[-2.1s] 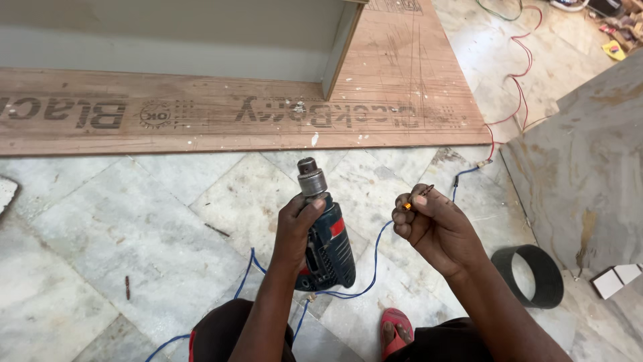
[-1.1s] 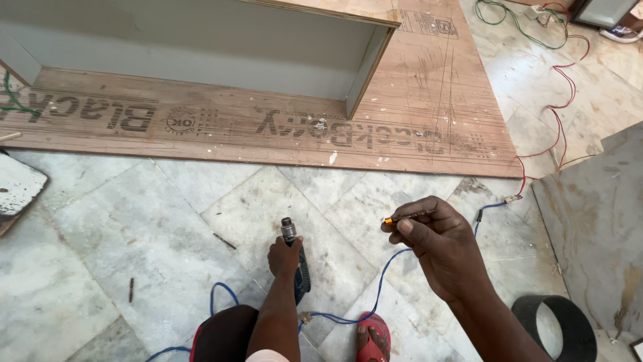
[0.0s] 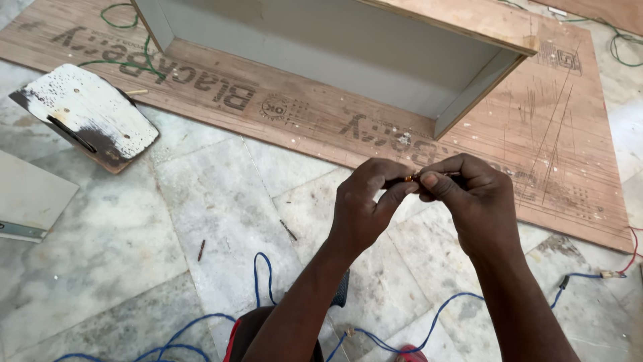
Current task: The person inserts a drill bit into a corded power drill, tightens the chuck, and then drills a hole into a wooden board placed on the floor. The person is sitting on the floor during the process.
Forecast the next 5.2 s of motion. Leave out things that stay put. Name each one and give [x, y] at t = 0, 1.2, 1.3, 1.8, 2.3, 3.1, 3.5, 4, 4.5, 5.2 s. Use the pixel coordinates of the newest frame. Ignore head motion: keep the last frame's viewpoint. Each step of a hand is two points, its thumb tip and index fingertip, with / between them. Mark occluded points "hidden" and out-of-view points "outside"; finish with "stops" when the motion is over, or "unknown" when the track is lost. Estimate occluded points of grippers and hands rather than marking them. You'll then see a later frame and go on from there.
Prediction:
drill bit with orange collar: [417, 177] [428, 187] [425, 188] [428, 188] [428, 187] [427, 190] [426, 189] [423, 190] [416, 196] [429, 191]
left hand: [411, 183]/[406, 169] [408, 183]/[410, 188] [405, 178]/[413, 189] [409, 185]/[411, 188] [416, 193]/[412, 184] [407, 181]/[411, 204] [408, 190]/[407, 189] [418, 204]/[411, 185] [401, 181]/[404, 215] [413, 193]/[410, 195]
right hand: [426, 176]/[426, 175] [431, 191]/[433, 186] [430, 190]/[431, 185] [429, 192]/[432, 188] [435, 189]/[436, 184] [431, 193]/[433, 188] [428, 191]/[431, 187] [429, 191]/[431, 188] [426, 198]/[427, 194] [437, 192]/[438, 189]

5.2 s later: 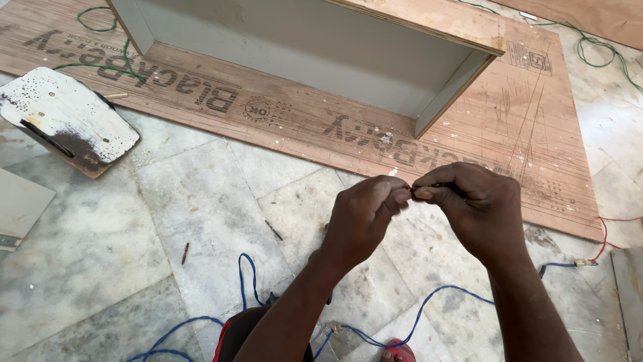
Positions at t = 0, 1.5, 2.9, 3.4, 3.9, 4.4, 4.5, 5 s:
dark blue corded power drill: [329, 297] [329, 297] [329, 297] [329, 297] [329, 297] [329, 297] [329, 297] [335, 269]
drill bit with orange collar: [416, 189] [405, 189] [412, 184] [410, 186] [411, 181] [404, 186] [409, 189] [431, 195]
left hand: [400, 191]/[398, 193] [398, 193]/[389, 187] [397, 191]/[394, 183] [394, 192]/[394, 182] [398, 190]/[397, 180] [388, 192]/[384, 176] [360, 191]/[353, 174] [343, 254]/[321, 247]
right hand: [424, 190]/[425, 186] [414, 189]/[414, 186] [417, 188]/[419, 179] [410, 187]/[411, 183] [413, 187]/[415, 180] [410, 186]/[413, 180] [415, 191]/[417, 185] [431, 194]/[424, 192]

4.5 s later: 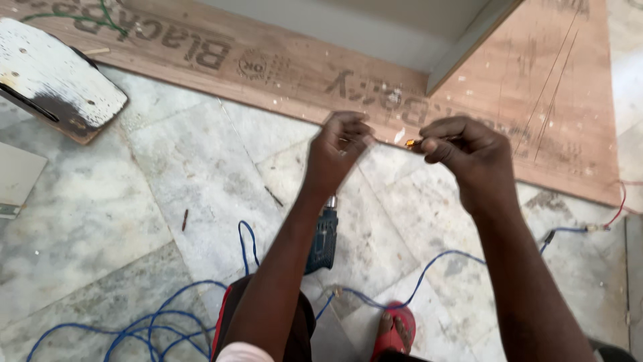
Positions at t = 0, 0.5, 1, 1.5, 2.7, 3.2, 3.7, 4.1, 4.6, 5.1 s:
dark blue corded power drill: [323, 239] [336, 223] [337, 220] [372, 185] [363, 183] outside outside [515, 326] [457, 301] [428, 269]
drill bit with orange collar: [419, 142] [441, 148] [438, 140] [440, 128] hidden [309, 116] [301, 140] [298, 146] [323, 174] [316, 183]
left hand: [365, 144]/[357, 125] [345, 207]/[323, 201] [342, 211]/[323, 196] [364, 167]/[357, 167] [315, 128]/[324, 127] [388, 170]/[361, 131] [372, 172]/[360, 139] [316, 159]/[277, 125] [314, 184]/[326, 160] [297, 188]/[315, 167]
right hand: [425, 144]/[427, 137] [442, 147]/[434, 145] [442, 137]/[434, 129] [442, 128]/[441, 125] [380, 244]/[390, 166] [428, 192]/[373, 176] [443, 222]/[380, 206] [455, 219]/[411, 188] [440, 224]/[399, 195] [439, 211]/[397, 177]

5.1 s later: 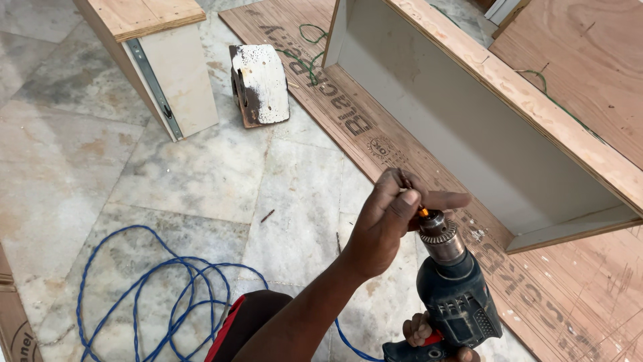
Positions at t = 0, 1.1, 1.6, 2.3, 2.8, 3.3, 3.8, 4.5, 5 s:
dark blue corded power drill: [454, 294] [455, 294] [457, 292] [460, 289] [454, 293] [446, 292] [448, 291] [422, 269] [423, 269]
drill bit with orange collar: [415, 198] [417, 200] [396, 165] [405, 191] [409, 192] [407, 190] [389, 188] hidden hidden
left hand: [407, 190]/[417, 194] [416, 198]/[418, 198] [398, 176]/[408, 151] [418, 202]/[419, 192] [417, 206]/[409, 168] [408, 197]/[406, 173] [395, 193]/[396, 173] [408, 204]/[418, 209] [417, 207]/[419, 209]
right hand: [465, 344]/[440, 296] [465, 347]/[436, 302] [473, 348]/[439, 304] [470, 346]/[443, 299] [468, 351]/[443, 301] [459, 348]/[436, 304] [460, 345]/[436, 299] [404, 323]/[406, 299] [407, 316]/[409, 293]

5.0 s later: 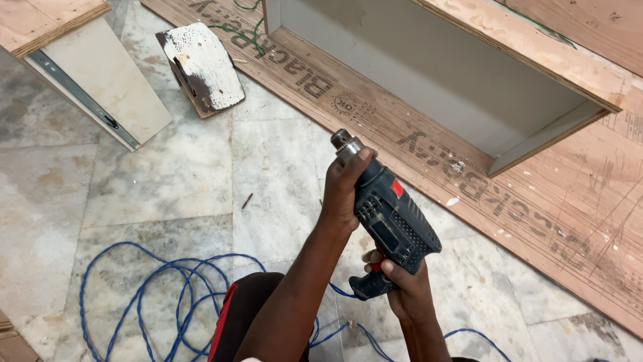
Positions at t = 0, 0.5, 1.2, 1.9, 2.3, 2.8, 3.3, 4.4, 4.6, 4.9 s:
dark blue corded power drill: [390, 213] [401, 219] [411, 229] [421, 215] [423, 156] [450, 174] [419, 176] [422, 167] stops
drill bit with orange collar: hidden hidden hidden [319, 133] [337, 120] [366, 122] hidden [390, 86] [390, 82] [382, 80]
left hand: [366, 153]/[373, 154] [387, 160]/[384, 160] [420, 185]/[412, 178] [322, 130]/[330, 128] [331, 116]/[330, 118] [355, 111]/[357, 105] [331, 98]/[336, 98] [400, 91]/[396, 89] [398, 88]/[400, 87] [376, 71]/[380, 62]
right hand: [385, 262]/[385, 240] [391, 263]/[392, 244] [412, 270]/[391, 242] [426, 266]/[411, 239] [424, 204]/[414, 187] [456, 226]/[446, 195] [433, 223]/[416, 201] [435, 215]/[411, 189] stops

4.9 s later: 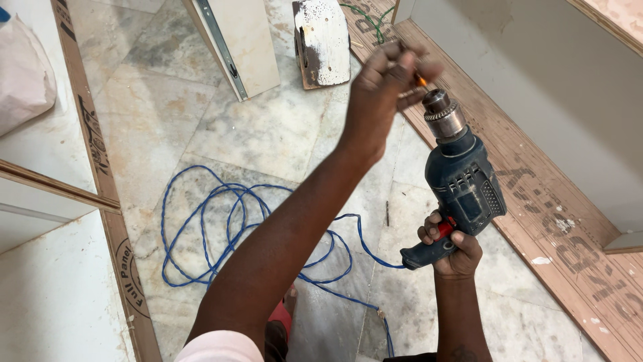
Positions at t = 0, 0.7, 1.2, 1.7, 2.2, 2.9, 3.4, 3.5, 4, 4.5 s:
dark blue corded power drill: [463, 180] [463, 184] [455, 181] [453, 180] [447, 177] [422, 181] [420, 177] stops
drill bit with orange collar: [415, 70] [412, 89] [410, 84] [408, 80] [400, 70] [395, 48] [387, 48] stops
left hand: [406, 59]/[420, 50] [406, 80]/[409, 82] [410, 83]/[408, 65] [404, 78]/[410, 62] [396, 64]/[405, 50] [384, 47]/[406, 58] [382, 51]/[403, 56] [381, 51]/[402, 57] [383, 53]/[399, 62] [384, 51]/[400, 63]
right hand: [456, 236]/[443, 199] [457, 237]/[448, 202] [449, 234]/[440, 200] [447, 232]/[437, 199] [434, 229]/[430, 199] [395, 225]/[411, 211] [396, 222]/[414, 206] [395, 222]/[418, 205] [394, 221]/[432, 204] [395, 219]/[411, 207]

